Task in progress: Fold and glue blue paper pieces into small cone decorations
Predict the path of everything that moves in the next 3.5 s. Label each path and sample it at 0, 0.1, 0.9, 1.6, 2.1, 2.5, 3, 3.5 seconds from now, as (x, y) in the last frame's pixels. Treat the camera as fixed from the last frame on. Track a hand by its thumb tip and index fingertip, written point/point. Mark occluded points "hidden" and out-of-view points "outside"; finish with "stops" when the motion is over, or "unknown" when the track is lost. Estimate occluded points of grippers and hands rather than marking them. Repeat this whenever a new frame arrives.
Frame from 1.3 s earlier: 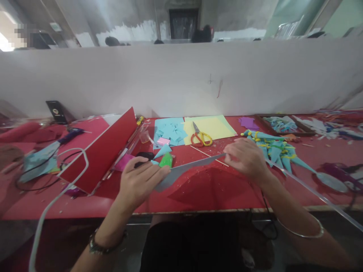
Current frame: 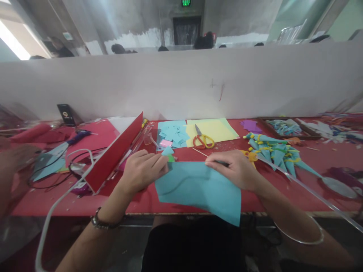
light blue paper sheet: (199, 187) (203, 191) (206, 202) (205, 210) (205, 204) (206, 204) (208, 192) (205, 189)
red board: (115, 153) (115, 153) (115, 153) (115, 153) (115, 153) (115, 153) (130, 161) (125, 150)
left hand: (165, 158)/(164, 166) (158, 161)/(156, 168) (177, 182)/(179, 178) (190, 190)/(191, 194) (185, 189)/(186, 193) (185, 192)/(187, 191) (129, 191)/(129, 175) (112, 178)/(115, 170)
right hand: (207, 164)/(207, 170) (211, 164)/(212, 172) (215, 176)/(214, 181) (204, 183)/(201, 190) (225, 178)/(224, 183) (216, 180)/(213, 183) (216, 170)/(213, 172) (214, 168)/(212, 168)

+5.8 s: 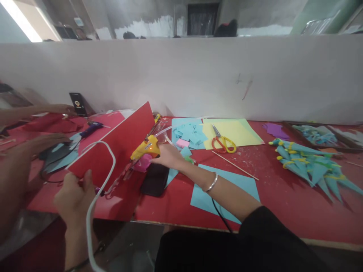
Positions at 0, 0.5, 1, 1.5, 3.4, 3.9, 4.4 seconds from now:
yellow hot glue gun: (146, 148) (135, 155) (135, 154) (134, 155) (144, 148) (150, 143) (153, 143)
left hand: (92, 174)/(80, 184) (89, 174)/(76, 178) (90, 174)/(76, 178) (90, 173)/(77, 176) (99, 174)/(85, 177) (104, 172)/(61, 165) (95, 164)/(78, 155)
right hand: (149, 160)/(156, 150) (143, 165)/(145, 157) (142, 164)/(144, 156) (144, 164)/(144, 155) (154, 153)/(153, 147) (154, 154)/(158, 143) (157, 153)/(161, 144)

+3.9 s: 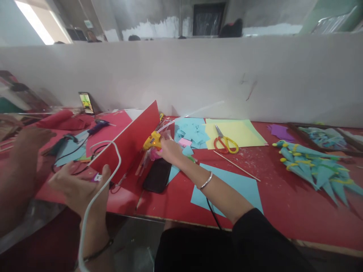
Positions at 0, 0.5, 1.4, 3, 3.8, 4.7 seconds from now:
yellow hot glue gun: (153, 141) (156, 141) (173, 135) (269, 159) (288, 170) (313, 180)
left hand: (110, 167)/(71, 159) (102, 159)/(87, 150) (99, 158)/(91, 149) (108, 154)/(97, 142) (132, 168)/(122, 165) (161, 164)/(161, 161)
right hand: (156, 152)/(160, 142) (159, 151)/(163, 142) (173, 147)/(178, 138) (256, 167)/(260, 167) (270, 178)/(278, 183) (304, 187)/(305, 187)

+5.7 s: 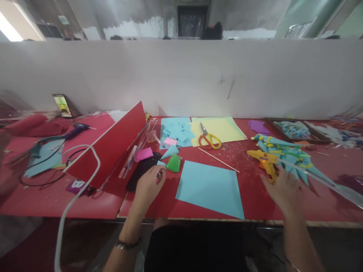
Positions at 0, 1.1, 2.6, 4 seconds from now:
light blue paper sheet: (210, 188) (209, 190) (188, 198) (206, 178)
left hand: (163, 173)/(165, 170) (187, 164)/(187, 159) (164, 169)/(164, 180) (168, 173)/(180, 169)
right hand: (264, 175)/(277, 167) (204, 183)/(206, 160) (226, 177)/(225, 182) (228, 159)/(224, 164)

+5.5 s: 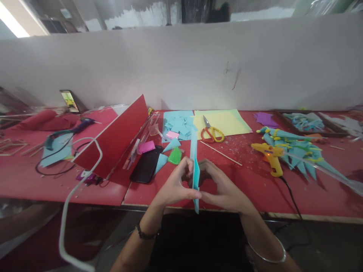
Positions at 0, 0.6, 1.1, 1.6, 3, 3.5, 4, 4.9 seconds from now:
light blue paper sheet: (195, 168) (195, 158) (206, 170) (204, 178) (205, 182) (205, 177) (200, 179) (194, 182)
left hand: (203, 196)/(195, 172) (153, 162)/(146, 152) (184, 132)/(185, 128) (188, 133)/(187, 142) (180, 136)/(176, 146) (161, 150)/(161, 147) (156, 152)/(153, 163) (147, 154)/(145, 163)
right hand: (196, 192)/(194, 179) (246, 149)/(250, 164) (246, 159)/(244, 171) (233, 155)/(229, 163) (235, 156)/(240, 171) (242, 154)/(236, 162) (244, 155)/(246, 169) (242, 155)/(245, 169)

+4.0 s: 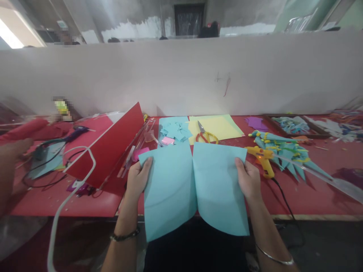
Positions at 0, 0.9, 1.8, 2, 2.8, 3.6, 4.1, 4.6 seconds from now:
light blue paper sheet: (196, 185) (190, 188) (209, 174) (211, 166) (225, 159) (219, 165) (210, 163) (203, 173)
light blue paper half sheet: hidden hidden (156, 170) (154, 165) (150, 161) (149, 140) (158, 147) (158, 147)
left hand: (152, 160)/(149, 171) (143, 162)/(141, 171) (144, 169)/(145, 168) (141, 169)/(141, 171) (131, 167)/(133, 178) (154, 160)/(150, 157) (173, 170)/(181, 163) (179, 174)/(181, 174)
right hand: (237, 159)/(240, 173) (235, 159)/(239, 172) (220, 175)/(217, 169) (220, 173)/(217, 168) (241, 160)/(235, 163) (237, 164)/(231, 162) (226, 168)/(223, 163) (214, 176)/(217, 162)

